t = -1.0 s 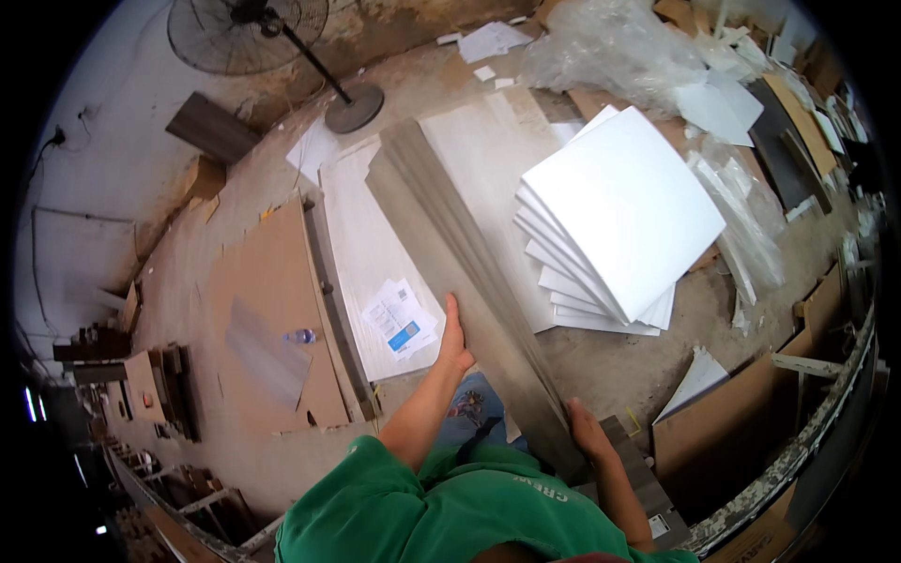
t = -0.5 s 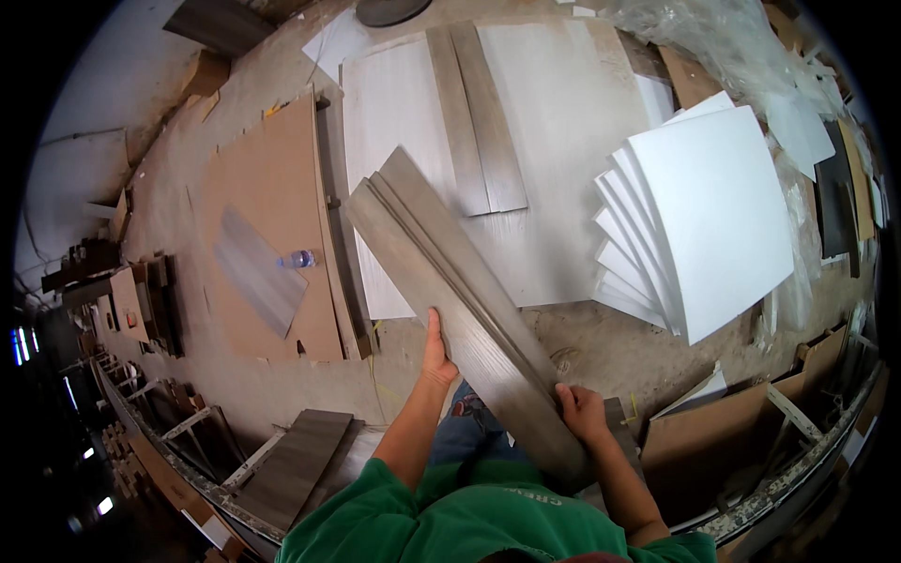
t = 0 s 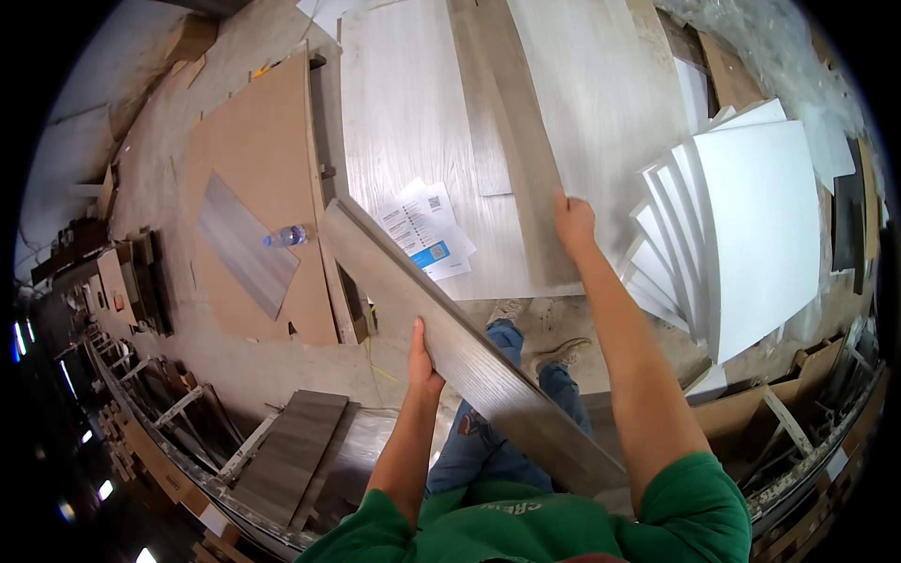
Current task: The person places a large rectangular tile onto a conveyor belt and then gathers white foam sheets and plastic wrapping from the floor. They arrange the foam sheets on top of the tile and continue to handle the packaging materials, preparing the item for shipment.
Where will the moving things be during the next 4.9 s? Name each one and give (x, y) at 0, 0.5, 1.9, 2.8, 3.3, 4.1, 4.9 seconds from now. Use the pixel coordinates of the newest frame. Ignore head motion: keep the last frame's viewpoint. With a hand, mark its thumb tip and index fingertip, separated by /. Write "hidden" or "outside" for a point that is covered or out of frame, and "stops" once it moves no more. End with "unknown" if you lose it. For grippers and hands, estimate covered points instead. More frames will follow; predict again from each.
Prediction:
grey wood-grain plank: (458, 352) (441, 346) hidden (776, 526) (766, 533) (779, 525) (779, 525)
grey wood-grain plank: (528, 141) (528, 121) (608, 121) stops
left hand: (417, 320)/(439, 313) (404, 321)/(426, 315) (830, 486)/(826, 482) (807, 423)/(799, 420) (739, 418)/(724, 423) (716, 367)/(693, 360) (704, 334)/(671, 322)
right hand: (555, 190)/(563, 213) (552, 214)/(563, 221) (727, 539)/(729, 520) (748, 533)/(737, 525) (733, 547)/(725, 543) (777, 454)/(781, 448) (789, 435)/(791, 426)

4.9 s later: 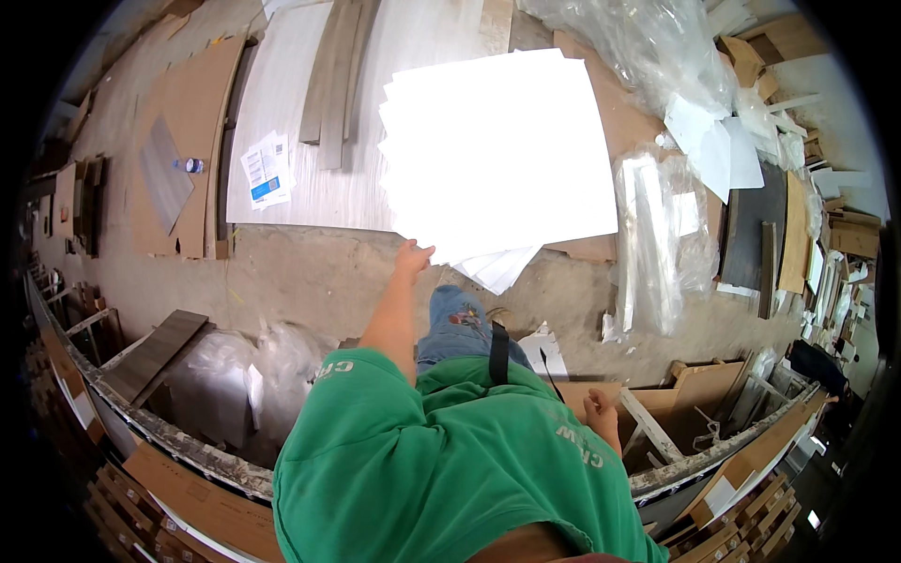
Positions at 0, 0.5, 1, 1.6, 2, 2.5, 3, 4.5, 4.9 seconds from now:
large white foam sheet: (500, 155) (512, 154) (544, 158) (371, 159) (135, 218) (173, 513) outside (256, 241) (264, 245)
left hand: (437, 248)/(414, 240) (453, 246)/(431, 239) (458, 247)/(456, 229) (362, 354)/(346, 315) (212, 397)/(201, 368) (230, 530)/(232, 524) outside (207, 270)/(212, 263) (210, 273)/(216, 264)
right hand: (587, 401)/(592, 391) (594, 420)/(597, 414) (554, 415)/(556, 413) (573, 313)/(550, 292) (223, 311)/(227, 291) (159, 389)/(158, 386) (210, 340)/(210, 341) (246, 368)/(252, 376) (232, 394)/(239, 404)

